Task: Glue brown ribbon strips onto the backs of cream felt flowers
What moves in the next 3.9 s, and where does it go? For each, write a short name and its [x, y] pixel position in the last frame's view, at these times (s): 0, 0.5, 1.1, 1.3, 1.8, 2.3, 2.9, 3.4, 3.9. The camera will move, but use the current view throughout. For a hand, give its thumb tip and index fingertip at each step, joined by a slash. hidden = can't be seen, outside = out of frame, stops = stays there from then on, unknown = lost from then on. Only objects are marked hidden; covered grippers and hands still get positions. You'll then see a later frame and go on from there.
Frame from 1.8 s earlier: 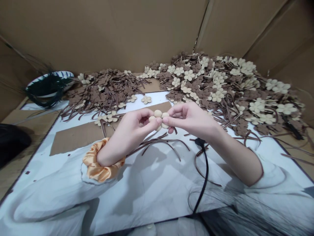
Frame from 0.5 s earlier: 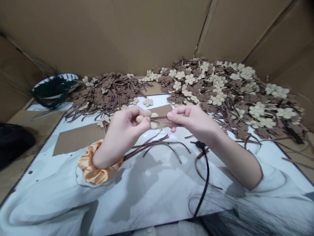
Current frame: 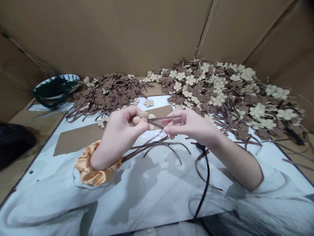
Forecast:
cream felt flower with brown ribbon tails: [144, 120] [144, 119] [145, 120] [154, 127] [160, 123] [155, 125] [140, 116] [115, 119] hidden
brown ribbon strip: hidden hidden hidden hidden [151, 139] [151, 139] [151, 139] [152, 139] [148, 128]
left hand: [146, 124]/[146, 126] [145, 120]/[146, 124] [151, 121]/[147, 129] [156, 127]/[152, 135] [110, 96]/[112, 114] [156, 127]/[151, 135] [140, 120]/[137, 126] [114, 116]/[117, 113] [143, 126]/[145, 126]
right hand: [161, 132]/[161, 126] [169, 120]/[171, 122] [192, 132]/[200, 134] [164, 141]/[167, 125] [163, 126]/[163, 126] [158, 133]/[163, 130] [168, 131]/[170, 134] [160, 136]/[159, 138] [155, 128]/[155, 131]

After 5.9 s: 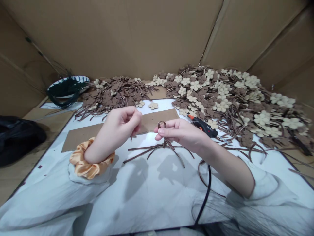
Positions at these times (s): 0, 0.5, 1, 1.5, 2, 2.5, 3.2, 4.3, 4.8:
brown ribbon strip: [162, 128] [162, 135] [157, 133] [155, 133] [159, 132] [162, 133] [161, 133] [179, 118] [179, 118]
left hand: [143, 117]/[139, 128] [160, 131]/[161, 133] [155, 124]/[153, 131] [155, 126]/[153, 131] [158, 127]/[155, 131] [160, 126]/[158, 130] [159, 125]/[157, 131] [153, 108]/[158, 104] [152, 110]/[155, 109]
right hand: [155, 133]/[156, 137] [153, 140]/[154, 145] [157, 135]/[153, 144] [157, 137]/[156, 145] [155, 136]/[155, 134] [158, 131]/[161, 133] [156, 132]/[158, 131] [175, 112]/[177, 115] [176, 112]/[176, 115]

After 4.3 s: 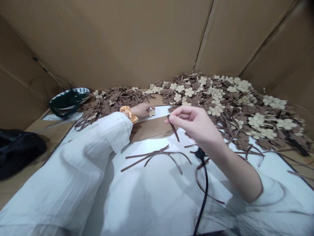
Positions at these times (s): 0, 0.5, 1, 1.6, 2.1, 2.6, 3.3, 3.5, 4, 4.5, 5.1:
brown ribbon strip: [172, 125] [172, 124] [164, 132] [160, 137] [160, 138] [160, 138] [162, 137] [162, 138] [163, 140] [161, 154] [164, 147]
cream felt flower: [152, 112] [152, 116] [152, 119] [152, 133] [154, 135] [156, 136] [155, 139] [155, 139] [152, 139] [152, 140] [155, 138]
left hand: [151, 115]/[156, 111] [150, 117]/[153, 116] [151, 116]/[152, 115] [150, 135]/[151, 129] [151, 140]/[151, 132] [152, 144]/[154, 136] [153, 143]/[153, 136] [155, 143]/[152, 137] [156, 141]/[147, 131] [155, 142]/[144, 135] [154, 137]/[150, 127]
right hand: [169, 119]/[170, 122] [170, 119]/[170, 122] [163, 132]/[162, 136] [159, 138]/[158, 142] [158, 138]/[158, 143] [160, 138]/[158, 143] [159, 139]/[163, 144] [160, 140]/[164, 143] [158, 141]/[162, 144] [155, 147]/[165, 142] [157, 142]/[166, 137]

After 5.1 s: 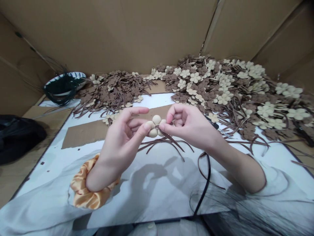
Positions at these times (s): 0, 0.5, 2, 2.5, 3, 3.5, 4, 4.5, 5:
brown ribbon strip: [166, 136] [161, 124] [153, 121] [154, 127] [157, 127] [159, 128] stops
cream felt flower: [156, 126] [152, 122] [144, 123] [147, 125] [150, 124] [153, 125] stops
black and orange hot glue gun: [210, 123] [210, 123] [203, 123] [214, 115] [207, 117] [194, 126] [193, 127] [193, 128] [193, 130]
left hand: [155, 124]/[150, 113] [156, 123]/[153, 129] [150, 125]/[146, 127] [153, 128]/[150, 128] [154, 128]/[151, 129] [156, 128]/[153, 129] stops
right hand: [158, 130]/[169, 125] [159, 131]/[167, 122] [202, 130]/[212, 139] [212, 128]/[222, 131] [208, 127]/[212, 130] [197, 138]/[205, 142] [195, 140]/[204, 144] [195, 142]/[208, 146] [194, 144]/[207, 147]

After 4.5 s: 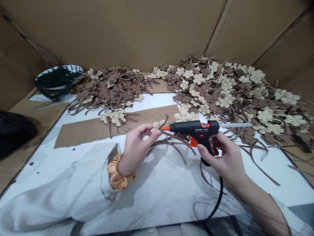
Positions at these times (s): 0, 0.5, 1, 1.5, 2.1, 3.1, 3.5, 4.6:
brown ribbon strip: [164, 132] [164, 130] [160, 126] [154, 126] [150, 117] hidden hidden hidden
cream felt flower: [158, 127] [157, 126] [152, 125] [145, 125] [142, 116] [105, 100] [92, 96] hidden
black and orange hot glue gun: [198, 131] [198, 132] [200, 131] [214, 121] [216, 117] [215, 121] stops
left hand: [160, 131]/[156, 130] [159, 130]/[156, 130] [155, 128]/[153, 131] [147, 128]/[148, 130] [147, 117]/[142, 126] [109, 100]/[100, 110] [95, 97]/[87, 105] [109, 118]/[111, 108]
right hand: [199, 145]/[212, 150] [198, 147]/[211, 151] [199, 145]/[212, 148] [211, 135]/[218, 138] [214, 129]/[218, 133] [212, 131]/[217, 135] stops

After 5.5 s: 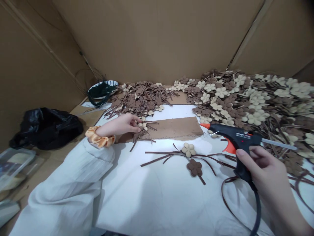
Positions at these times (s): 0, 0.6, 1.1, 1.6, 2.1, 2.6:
black and orange hot glue gun: [239, 138] [240, 138] [239, 138] [237, 139] [233, 139] [232, 139]
small bunch of ribboned felt flowers: [139, 128] [134, 124] [137, 126] [140, 124] [131, 106] [129, 92]
left hand: [142, 130]/[143, 124] [126, 125]/[128, 121] [137, 128]/[135, 123] [148, 129]/[145, 120] [137, 104]/[135, 105] [136, 90]/[137, 89]
right hand: [233, 151]/[242, 154] [234, 150]/[241, 152] [233, 151]/[240, 153] [232, 149]/[237, 153] [229, 150]/[235, 153] [228, 150]/[233, 152]

